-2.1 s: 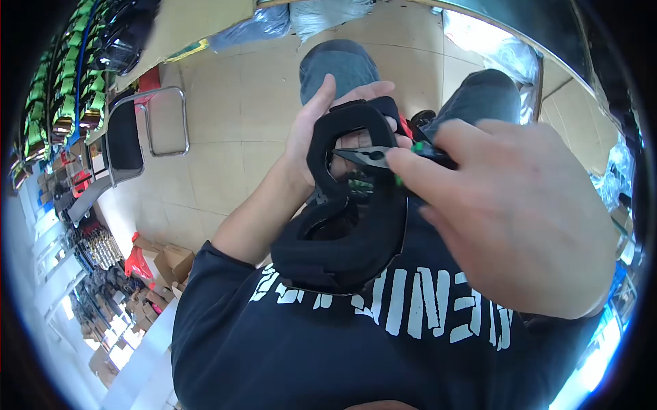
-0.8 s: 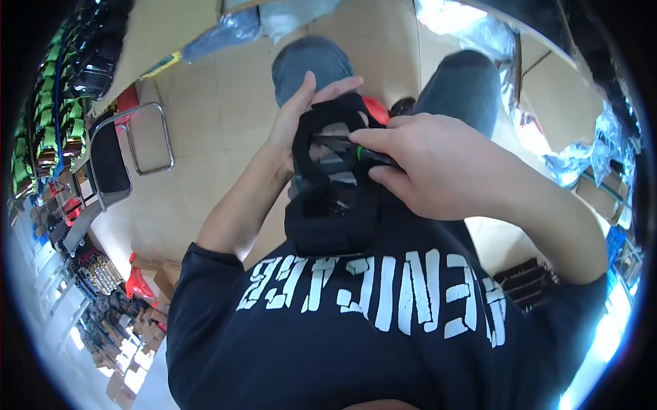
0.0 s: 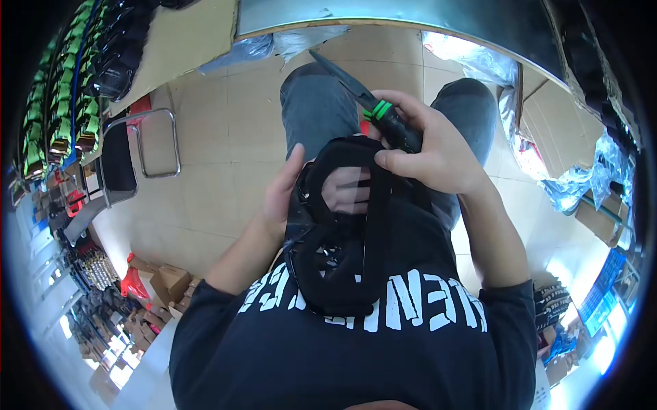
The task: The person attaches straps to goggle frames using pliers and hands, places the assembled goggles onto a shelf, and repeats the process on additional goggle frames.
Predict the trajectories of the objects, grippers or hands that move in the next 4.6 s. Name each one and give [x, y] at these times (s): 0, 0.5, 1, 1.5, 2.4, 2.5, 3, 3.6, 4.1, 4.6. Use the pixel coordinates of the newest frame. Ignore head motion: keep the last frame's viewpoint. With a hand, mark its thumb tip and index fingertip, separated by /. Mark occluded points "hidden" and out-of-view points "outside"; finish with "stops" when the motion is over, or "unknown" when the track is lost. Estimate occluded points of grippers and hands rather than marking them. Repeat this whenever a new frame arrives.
green-handled needle-nose pliers: [380, 110] [365, 81] [380, 87] [393, 72] [422, 185] [417, 196] [404, 201] [389, 201] [389, 200] [397, 193]
black foam-padded goggles: [342, 225] [308, 227] [316, 229] [349, 170] [305, 148] [307, 145] [313, 146] [320, 149] [330, 150] [339, 147]
left hand: [299, 133]/[368, 144] [286, 135]/[369, 134] [282, 140]/[380, 134] [284, 92]/[323, 73] [288, 174]/[280, 72] [296, 176]/[296, 88] [302, 181]/[303, 102] [310, 186]/[313, 106] [309, 181]/[315, 103] [310, 170]/[330, 106]
right hand: [383, 155]/[371, 100] [355, 133]/[353, 74] [368, 131]/[365, 85] [376, 125]/[388, 62] [422, 215]/[399, 154] [423, 223]/[398, 163] [415, 229]/[394, 168] [401, 227]/[383, 168] [402, 224]/[380, 169] [413, 210]/[392, 153]

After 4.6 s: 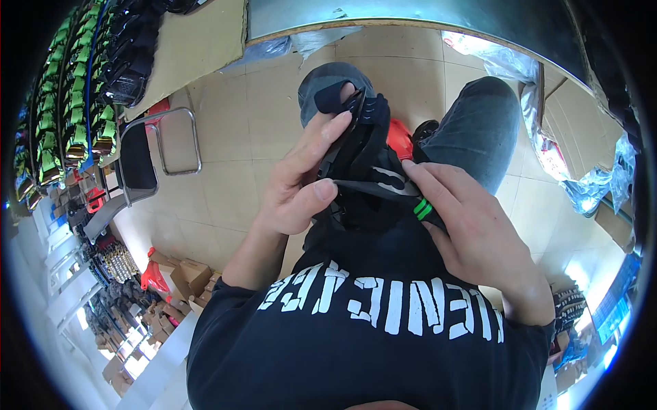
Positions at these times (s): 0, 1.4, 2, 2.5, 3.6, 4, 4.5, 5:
green-handled needle-nose pliers: [417, 205] [422, 220] [418, 222] [425, 215] [422, 219] [420, 219] [425, 201] [454, 179]
black foam-padded goggles: [357, 160] [366, 167] [367, 169] [370, 167] [373, 166] [374, 166] [373, 155] [320, 170]
left hand: [328, 184]/[348, 115] [342, 191]/[360, 127] [325, 173]/[361, 127] [323, 161]/[369, 121] unknown
right hand: [433, 222]/[412, 165] [436, 240]/[413, 183] [435, 240]/[411, 184] [442, 231]/[417, 176] [431, 239]/[413, 185] [432, 241]/[413, 189] [431, 231]/[418, 169] [458, 223]/[443, 151]

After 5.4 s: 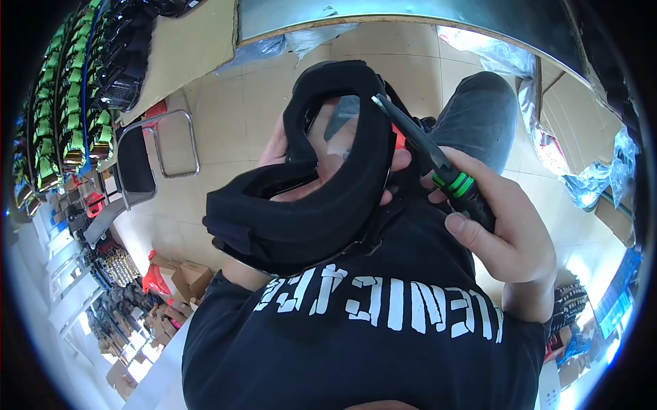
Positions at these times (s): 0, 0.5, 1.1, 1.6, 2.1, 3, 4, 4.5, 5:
green-handled needle-nose pliers: [453, 180] [451, 184] [526, 107] outside outside stops
black foam-padded goggles: [318, 176] [312, 178] [289, 153] [279, 169] [255, 166] [320, 118] hidden hidden hidden
left hand: [283, 100]/[357, 87] [281, 103]/[363, 94] [185, 110]/[247, 43] [174, 137]/[263, 54] [192, 113]/[288, 37] [243, 81]/[281, 47] [293, 58]/[350, 26] [281, 79]/[320, 51] outside
right hand: [457, 224]/[439, 150] [454, 229]/[436, 154] [505, 145]/[507, 70] outside [357, 185]/[328, 110] [444, 127]/[439, 86] unknown

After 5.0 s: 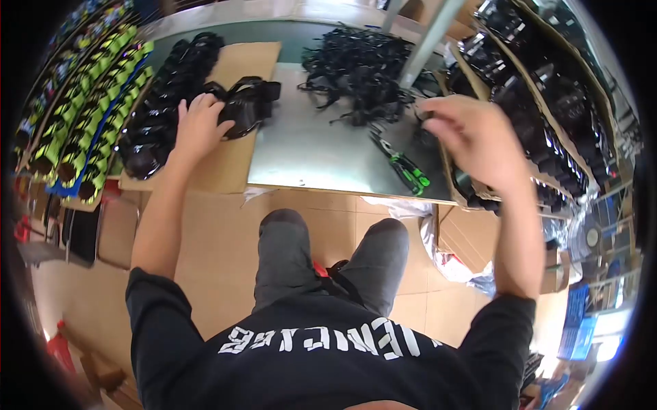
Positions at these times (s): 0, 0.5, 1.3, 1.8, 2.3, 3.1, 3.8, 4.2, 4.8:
black foam-padded goggles: [212, 102] [194, 179] [257, 238] [267, 252] [273, 253] [282, 256] [265, 255] [276, 253] [280, 253]
black plastic goggle clip piece: hidden hidden [390, 128] [401, 132] [407, 91] [379, 146] [348, 202] [330, 236] [316, 245]
left hand: [227, 124]/[221, 103] [157, 161]/[175, 148] [228, 229]/[241, 248] [248, 247]/[255, 245] [261, 254]/[266, 250] [277, 252]/[279, 249] [277, 256]/[275, 257] [295, 253]/[292, 257] [298, 256]/[296, 256]
right hand: [434, 122]/[428, 105] [428, 123]/[426, 116] [400, 125]/[394, 115] [410, 125]/[414, 119] [399, 103]/[405, 95] [395, 96]/[384, 94] [347, 206]/[348, 196] [325, 244]/[320, 234] [307, 256]/[318, 254]

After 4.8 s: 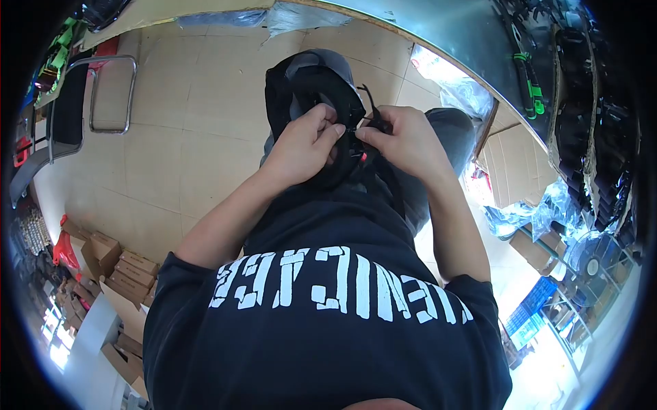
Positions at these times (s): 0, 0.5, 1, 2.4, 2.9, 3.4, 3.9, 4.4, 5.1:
black foam-padded goggles: [316, 121] [320, 121] [321, 125] [330, 126] [325, 122] [328, 123] [329, 124] [330, 128] [332, 129]
black plastic goggle clip piece: [375, 119] [373, 122] [368, 127] [378, 136] stops
left hand: [341, 127]/[336, 125] [343, 131]/[331, 136] [342, 139]/[334, 136] [340, 146]/[330, 146] [347, 138]/[333, 135] [354, 137]/[339, 134] [346, 139]/[339, 137] [343, 146]/[328, 151] [342, 155]/[333, 150]
right hand: [358, 133]/[372, 132] [358, 136]/[373, 139] [355, 142]/[370, 137] [354, 153]/[370, 160] [367, 143]/[372, 144] [368, 146]/[378, 150] [364, 147]/[375, 160] [351, 155]/[357, 176] [349, 158]/[365, 173]

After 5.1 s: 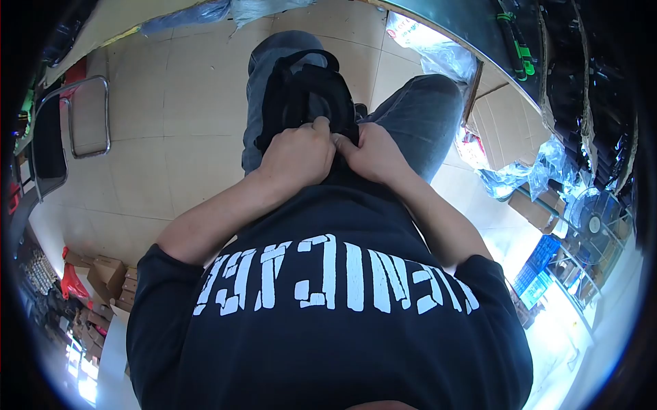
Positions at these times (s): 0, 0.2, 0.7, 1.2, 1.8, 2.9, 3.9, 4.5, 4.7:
black foam-padded goggles: [311, 113] [307, 109] [304, 112] [303, 112] [297, 104] [350, 146] [361, 142] [358, 160] [368, 154]
black plastic goggle clip piece: [358, 117] [357, 116] [347, 141] [346, 141] [341, 119] [357, 106] [364, 110] [390, 131] [384, 124]
left hand: [325, 139]/[315, 134] [321, 131]/[309, 130] [322, 132]/[314, 131] [323, 132]/[315, 129] [320, 111]/[315, 114] [358, 142]/[348, 96] [363, 144]/[358, 98] [380, 134]/[373, 120] [380, 136]/[374, 126]
right hand: [333, 140]/[353, 154] [328, 133]/[346, 150] [342, 153]/[363, 177] [341, 153]/[364, 177] [347, 106]/[357, 97] [382, 112]/[382, 103] [377, 118]/[385, 106] [376, 141]/[384, 124] [386, 141]/[382, 118]

